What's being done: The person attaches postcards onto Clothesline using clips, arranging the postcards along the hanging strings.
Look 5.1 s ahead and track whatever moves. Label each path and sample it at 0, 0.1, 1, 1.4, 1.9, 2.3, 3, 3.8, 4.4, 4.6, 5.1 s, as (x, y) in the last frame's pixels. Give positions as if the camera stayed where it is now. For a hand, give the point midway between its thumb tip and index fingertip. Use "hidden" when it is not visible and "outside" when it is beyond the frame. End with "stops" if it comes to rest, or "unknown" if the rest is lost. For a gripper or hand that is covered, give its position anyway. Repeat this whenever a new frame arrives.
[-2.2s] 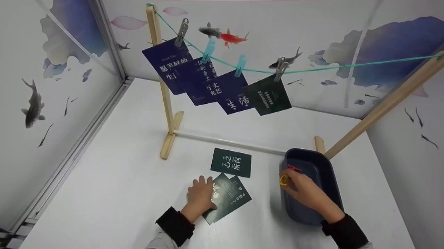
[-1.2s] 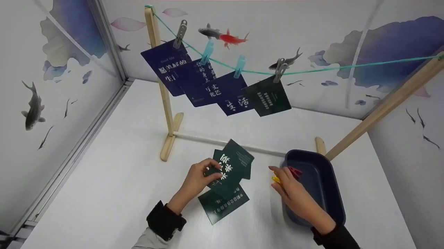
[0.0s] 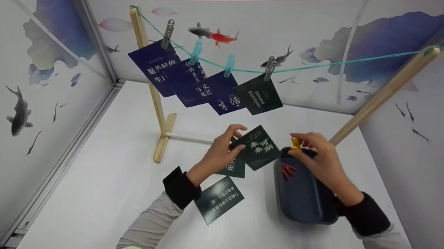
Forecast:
green postcard reading 未来可期: (257, 147) (265, 138) (292, 101) (290, 102) (294, 105) (291, 97) (293, 100) stops
yellow clothespin: (296, 144) (299, 133) (310, 54) (309, 61) (306, 68) (309, 65) (309, 72) stops
left hand: (249, 139) (253, 128) (281, 92) (281, 88) (283, 88) (278, 106) (283, 149) (305, 218) (303, 223) stops
right hand: (294, 145) (301, 134) (315, 51) (313, 53) (310, 59) (314, 58) (328, 75) (298, 152) (292, 174) (293, 177) (294, 171)

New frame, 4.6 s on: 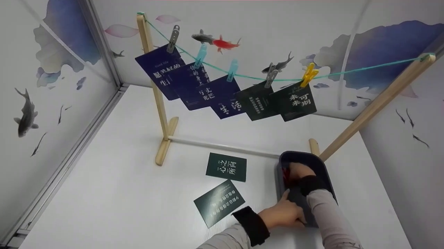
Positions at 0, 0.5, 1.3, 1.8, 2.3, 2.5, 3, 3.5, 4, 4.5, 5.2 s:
green postcard with two lines of small text: (219, 203) (219, 203) (219, 203) (222, 205) (221, 207) (222, 209) (223, 212) (269, 171) (314, 136) (331, 107) (332, 102)
red clothespin: (287, 172) (292, 169) (257, 175) (244, 196) (239, 207) (242, 209) (253, 211) (322, 172) (357, 106) (372, 63) (356, 70)
left hand: (305, 225) (308, 225) (212, 195) (217, 200) (220, 200) (222, 202) (228, 200) (259, 169) (303, 140) (318, 113) (320, 109)
right hand: (294, 180) (296, 173) (263, 174) (245, 193) (242, 202) (245, 206) (257, 209) (329, 170) (368, 105) (382, 60) (363, 60)

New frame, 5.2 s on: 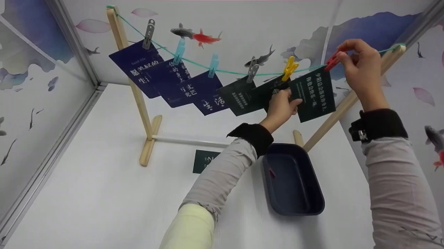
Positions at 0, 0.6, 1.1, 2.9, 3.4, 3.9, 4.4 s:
red clothespin: (272, 174) (272, 174) hidden hidden (277, 167) (291, 155) (287, 168)
left hand: (301, 102) (296, 121) (289, 171) (289, 215) (277, 188) (219, 160) (202, 160)
right hand: (339, 52) (336, 49) (332, 75) unknown

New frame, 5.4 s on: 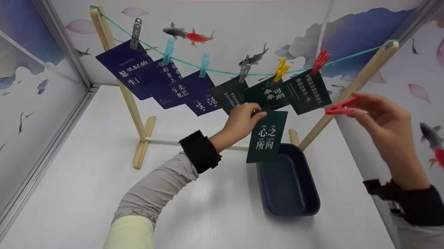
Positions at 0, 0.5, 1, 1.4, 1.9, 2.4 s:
green postcard reading 心之所向: (267, 136) (323, 110) (339, 91) (344, 89) (349, 91) (342, 87)
red clothespin: (341, 108) (376, 44) (366, 43) (366, 48) (363, 56) (358, 55)
left hand: (267, 117) (308, 99) (322, 85) (325, 84) (326, 85) (312, 107)
right hand: (354, 106) (388, 41) (372, 35) (374, 36) (368, 41) (372, 26)

